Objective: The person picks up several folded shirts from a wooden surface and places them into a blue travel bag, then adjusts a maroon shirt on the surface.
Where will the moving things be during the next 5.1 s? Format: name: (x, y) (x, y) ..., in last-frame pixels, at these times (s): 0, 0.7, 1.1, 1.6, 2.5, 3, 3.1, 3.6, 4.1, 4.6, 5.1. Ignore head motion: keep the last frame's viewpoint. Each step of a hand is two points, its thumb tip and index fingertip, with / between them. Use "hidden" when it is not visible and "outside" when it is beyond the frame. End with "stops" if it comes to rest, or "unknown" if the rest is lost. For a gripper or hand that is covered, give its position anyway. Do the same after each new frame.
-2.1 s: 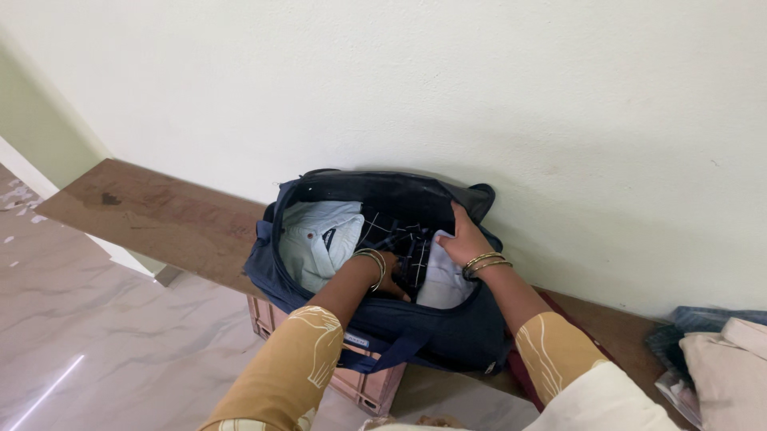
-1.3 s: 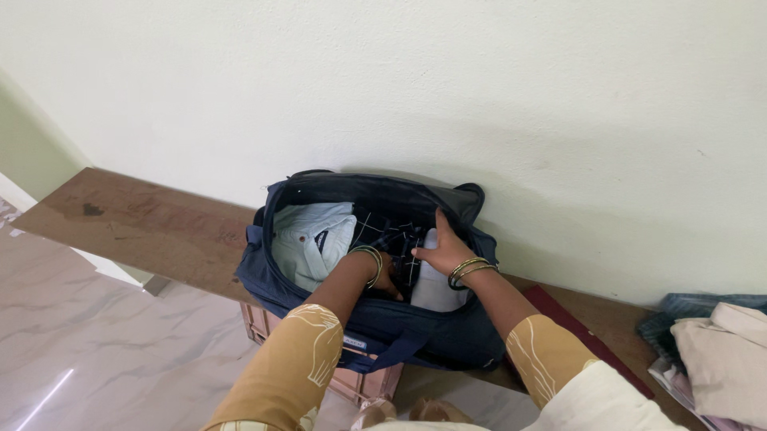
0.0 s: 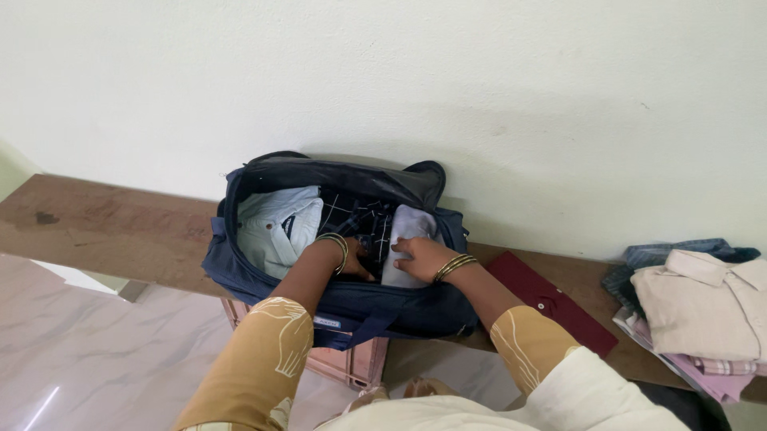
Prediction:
maroon shirt: (549, 305) (549, 305) (549, 305) (608, 322) (604, 317) (609, 297) (603, 295) (596, 294) (617, 301) (657, 302) (663, 303)
folded pale lavender shirt: (409, 243) (417, 269) stops
left hand: (369, 282)/(363, 261) (470, 231)/(467, 212) (535, 289)/(547, 255) (542, 321)/(534, 294) (535, 343)/(509, 315) (539, 299)/(521, 270) (536, 299)/(511, 270) (547, 325)/(522, 313) (531, 306)/(520, 289) (571, 281)/(559, 296) (579, 273)/(577, 290)
right hand: (397, 265)/(393, 248) (480, 251)/(479, 229) (570, 292)/(576, 273) (606, 340)/(621, 319) (610, 345)/(617, 317) (607, 346)/(619, 326) (603, 347)/(617, 323) (599, 349)/(613, 319) (609, 352)/(612, 337) (591, 319)/(594, 301) (605, 314)/(605, 298)

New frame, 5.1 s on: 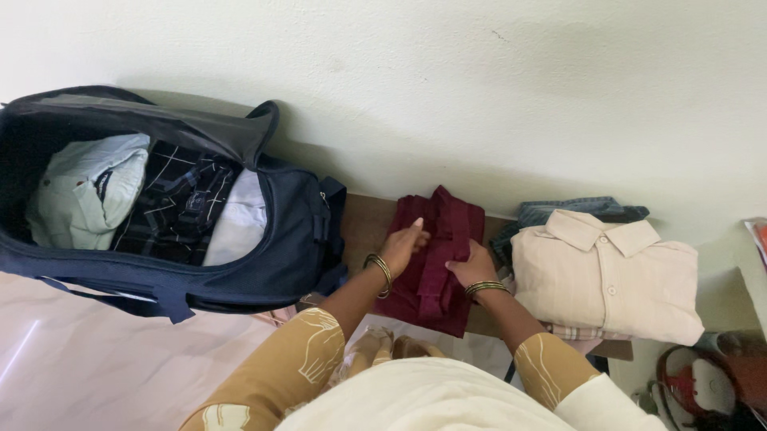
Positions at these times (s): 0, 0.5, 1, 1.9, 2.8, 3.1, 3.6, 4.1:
maroon shirt: (436, 261) (445, 259) (460, 261) (443, 262) (453, 264) stops
left hand: (422, 219)/(430, 236) (381, 271)/(388, 255) (389, 302)/(383, 289) (370, 280)/(358, 251) (382, 293)/(364, 270) (373, 316)/(359, 290) (378, 305)/(365, 285) (397, 291)/(387, 270)
right hand: (447, 263)/(455, 245) (493, 257)/(497, 242) (522, 259)/(535, 236) (508, 263)/(524, 233) (496, 253)/(495, 226) (426, 307)/(418, 296) (427, 314)/(405, 298) (410, 269)/(422, 257)

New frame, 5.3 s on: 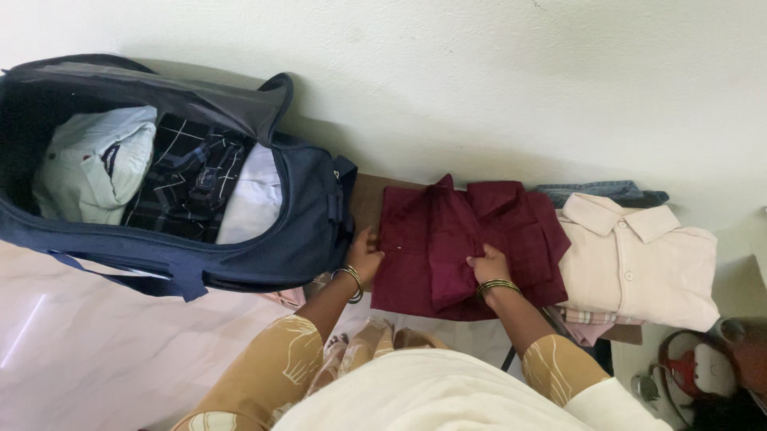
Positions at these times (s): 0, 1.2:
left hand: (381, 255)/(372, 227) (382, 242)/(380, 248)
right hand: (469, 258)/(470, 243) (426, 291)/(425, 266)

